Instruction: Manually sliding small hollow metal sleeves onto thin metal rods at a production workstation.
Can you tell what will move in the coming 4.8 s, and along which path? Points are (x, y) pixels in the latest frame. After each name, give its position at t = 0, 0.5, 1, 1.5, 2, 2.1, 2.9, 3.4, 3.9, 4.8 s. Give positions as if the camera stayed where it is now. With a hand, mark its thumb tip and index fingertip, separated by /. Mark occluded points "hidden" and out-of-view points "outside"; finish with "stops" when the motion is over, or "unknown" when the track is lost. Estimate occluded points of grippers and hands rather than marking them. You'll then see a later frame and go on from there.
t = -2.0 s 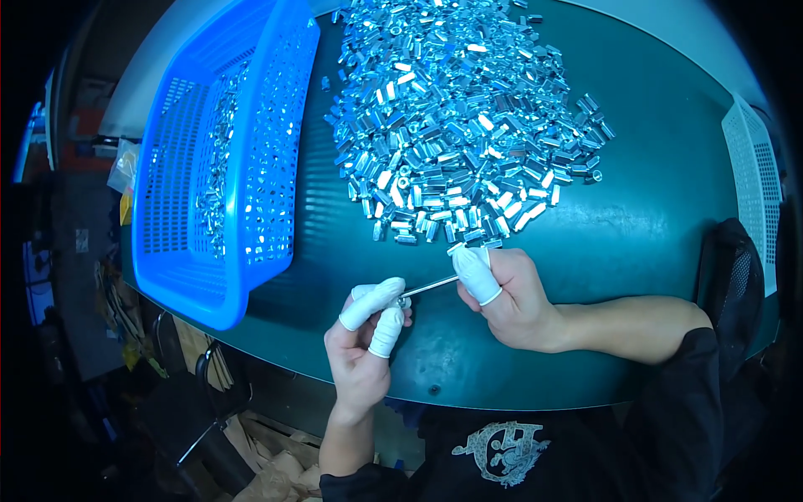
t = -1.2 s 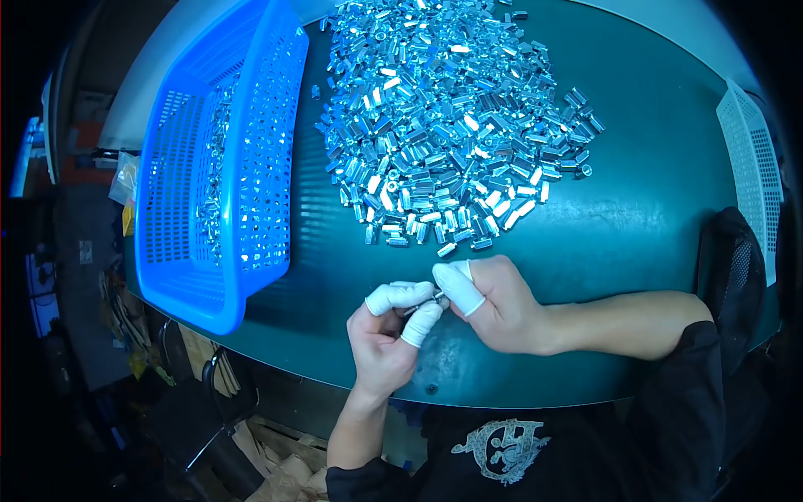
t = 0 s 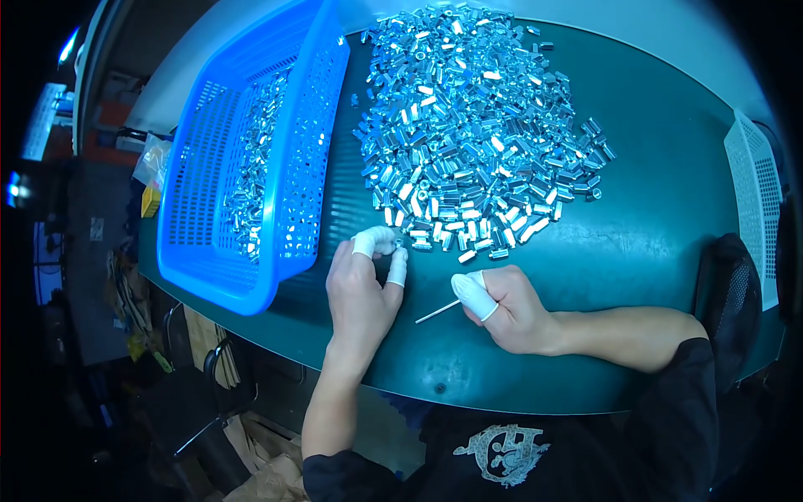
thin metal rod: (438, 311) (445, 292) (450, 291) (460, 286) (431, 325) (432, 324) (458, 264) (452, 299) stops
hollow metal sleeve: (401, 241) (415, 306) (428, 300) (450, 291) (255, 278) (215, 240) hidden hidden hidden hidden
hollow metal sleeve: hidden hidden hidden hidden hidden hidden (389, 174) (404, 282) (425, 318) (445, 312)
left hand: (394, 250)/(390, 231) (412, 313)/(410, 293) (428, 308)/(422, 292) (452, 298)/(445, 289) (262, 289)/(250, 274) (219, 257)/(202, 239) (394, 186)/(384, 173) (403, 282)/(398, 272) (428, 325)/(425, 306) (437, 331)/(442, 312)
right hand: (457, 286)/(481, 311) (468, 269)/(481, 304) (467, 268)/(483, 304) (465, 268)/(479, 308) (452, 298)/(479, 319) (449, 302)/(477, 321) (488, 244)/(495, 281) (480, 284)/(493, 301) (473, 279)/(492, 305) (454, 272)/(483, 326)

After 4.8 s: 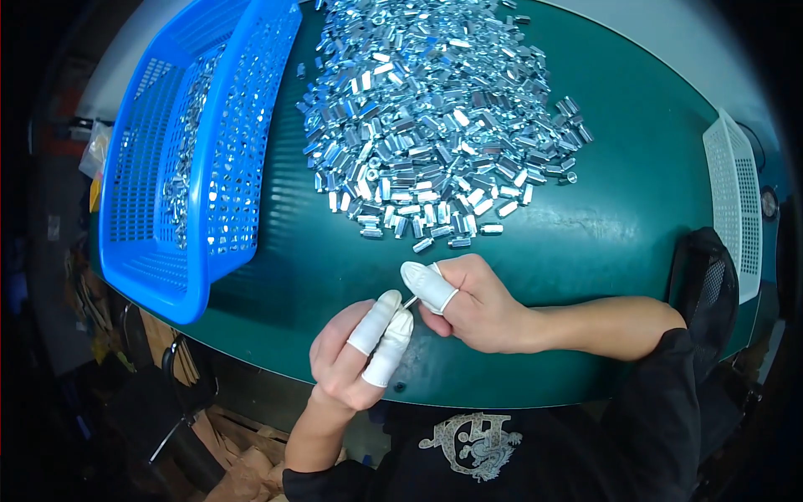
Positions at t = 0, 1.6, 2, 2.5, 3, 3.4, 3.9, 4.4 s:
thin metal rod: (412, 301) (395, 313) (410, 320) (389, 299) (389, 352) (390, 358) (394, 317) (402, 317)
hollow metal sleeve: hidden (374, 323) (408, 323) (316, 343) hidden hidden hidden hidden
hollow metal sleeve: (423, 245) (423, 245) (423, 245) (423, 245) (423, 245) (397, 281) (367, 323) (379, 329)
left hand: (393, 330)/(398, 312) (374, 331)/(368, 314) (409, 333)/(398, 319) (316, 351)/(307, 349) (344, 253)/(337, 238) (395, 269)/(408, 243) (357, 332)/(350, 312) (379, 341)/(376, 319)
right hand: (410, 266)/(445, 325) (410, 289)/(438, 314) (408, 302)/(435, 329) (416, 270)/(438, 314) (400, 334)/(433, 340) (405, 348)/(425, 344) (410, 295)/(439, 317) (415, 291)/(440, 315)

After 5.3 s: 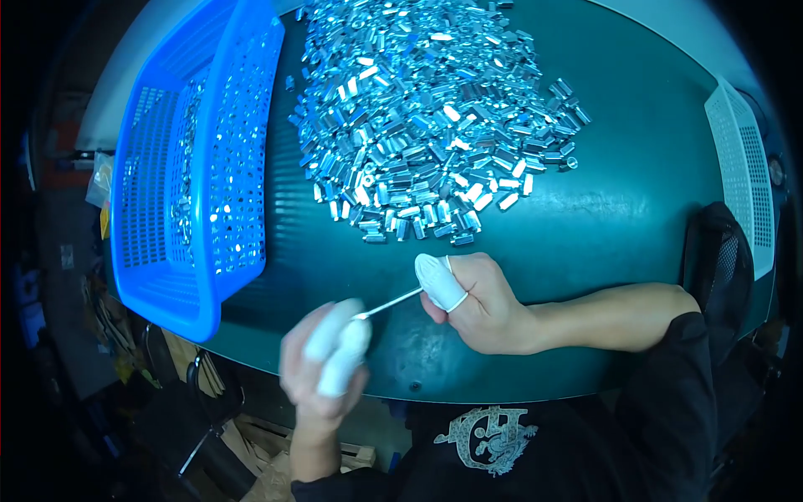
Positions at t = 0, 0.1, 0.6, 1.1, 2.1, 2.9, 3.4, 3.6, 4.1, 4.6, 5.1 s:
thin metal rod: (395, 301) (385, 317) (398, 325) (399, 299) (414, 296) (409, 304) (377, 319) (378, 324) (387, 328) (391, 322) (396, 310)
hollow metal sleeve: (374, 238) (374, 238) (374, 238) (352, 308) (387, 308) (398, 307) hidden hidden hidden hidden hidden
hollow metal sleeve: (361, 316) (211, 349) hidden hidden hidden hidden hidden hidden hidden hidden hidden
hollow metal sleeve: hidden hidden hidden hidden hidden hidden hidden hidden (369, 238) (360, 267) (348, 311)
left hand: (354, 331)/(358, 320) (223, 347)/(197, 333) (377, 259)/(354, 244) (364, 317)/(345, 295) (406, 318)/(391, 303) (392, 310)/(395, 317) (160, 313)/(138, 303) (193, 298)/(160, 294) (361, 251)/(356, 239) (361, 276)/(350, 264) (346, 322)/(333, 298)
right hand: (421, 273)/(446, 311) (412, 284)/(439, 315) (411, 303)/(444, 318) (424, 278)/(448, 310) (431, 270)/(453, 313) (409, 288)/(426, 315) (396, 292)/(429, 310) (394, 300)/(431, 314) (406, 307)/(440, 317) (408, 297)/(436, 313) (415, 288)/(445, 310)

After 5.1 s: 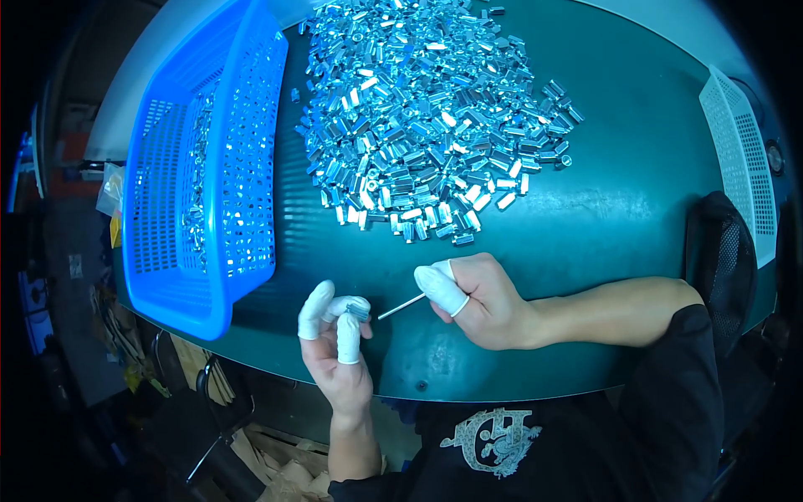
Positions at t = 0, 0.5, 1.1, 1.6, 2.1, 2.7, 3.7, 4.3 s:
thin metal rod: (401, 306) (404, 300) (421, 299) (414, 313) (400, 329) (403, 307) (416, 302) (401, 300)
hollow metal sleeve: (356, 309) (372, 311) (410, 308) (399, 326) hidden hidden hidden hidden
hollow metal sleeve: hidden hidden hidden hidden hidden (351, 280) (401, 311) (303, 336)
left hand: (354, 320)/(342, 296) (369, 325)/(360, 304) (416, 318)/(405, 302) (396, 330)/(384, 318) (255, 282)/(234, 272) (353, 293)/(338, 275) (411, 323)/(394, 301) (317, 340)/(300, 331)
right hand: (420, 285)/(449, 306) (430, 270)/(454, 313) (424, 276)/(449, 315) (422, 289)/(444, 316) (415, 304)/(448, 318) (427, 287)/(452, 314) (420, 286)/(441, 317) (421, 276)/(449, 319)

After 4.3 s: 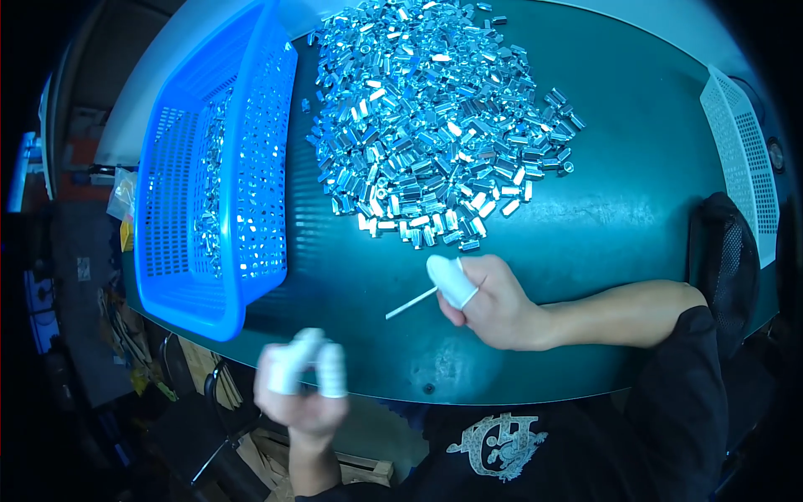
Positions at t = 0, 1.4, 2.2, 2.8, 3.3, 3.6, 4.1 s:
thin metal rod: (412, 302) (417, 301) (428, 307) (411, 322) (410, 321) (410, 300) (415, 308)
hollow metal sleeve: hidden (388, 314) (414, 313) (184, 271) hidden hidden hidden
hollow metal sleeve: hidden hidden hidden hidden (383, 234) (371, 312) (385, 323)
left hand: (329, 341)/(313, 332) (389, 323)/(383, 305) (418, 320)/(414, 306) (204, 296)/(182, 283) (381, 248)/(370, 233) (378, 319)/(364, 293) (395, 333)/(385, 313)
right hand: (431, 280)/(457, 322) (440, 275)/(464, 313) (431, 290)/(450, 316) (430, 292)/(458, 316) (426, 297)/(455, 316) (439, 273)/(461, 311) (434, 281)/(459, 314)

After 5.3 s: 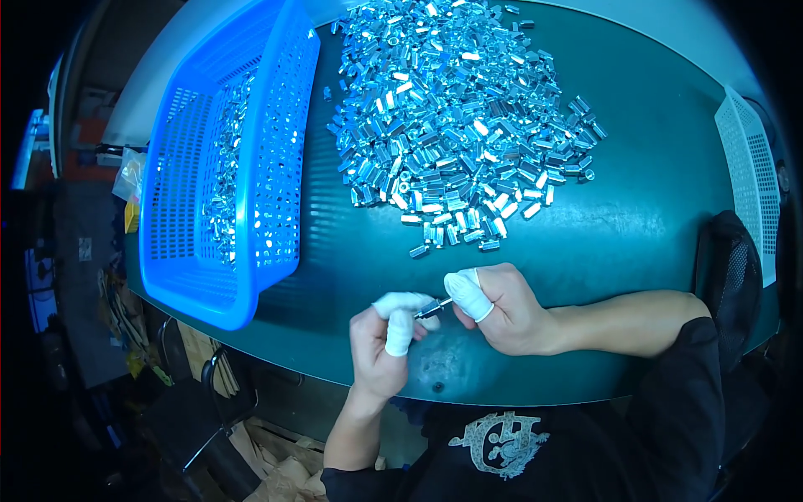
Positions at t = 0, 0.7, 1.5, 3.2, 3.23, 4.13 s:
thin metal rod: (444, 302) (428, 313) (434, 302) (423, 332) (424, 329) (434, 293)
hollow metal sleeve: (419, 251) (419, 251) (399, 306) hidden hidden hidden
hollow metal sleeve: (410, 218) (410, 218) (410, 218) (410, 218) (410, 218) (387, 296)
left hand: (420, 307)/(429, 303) (248, 301)/(207, 286) (398, 316)/(391, 293) (228, 290)/(193, 282) (244, 290)/(209, 283) (386, 310)/(378, 279)
right hand: (449, 288)/(461, 315) (447, 290)/(474, 315) (455, 278)/(475, 310) (439, 310)/(468, 326) (438, 309)/(467, 323) (459, 270)/(480, 308)

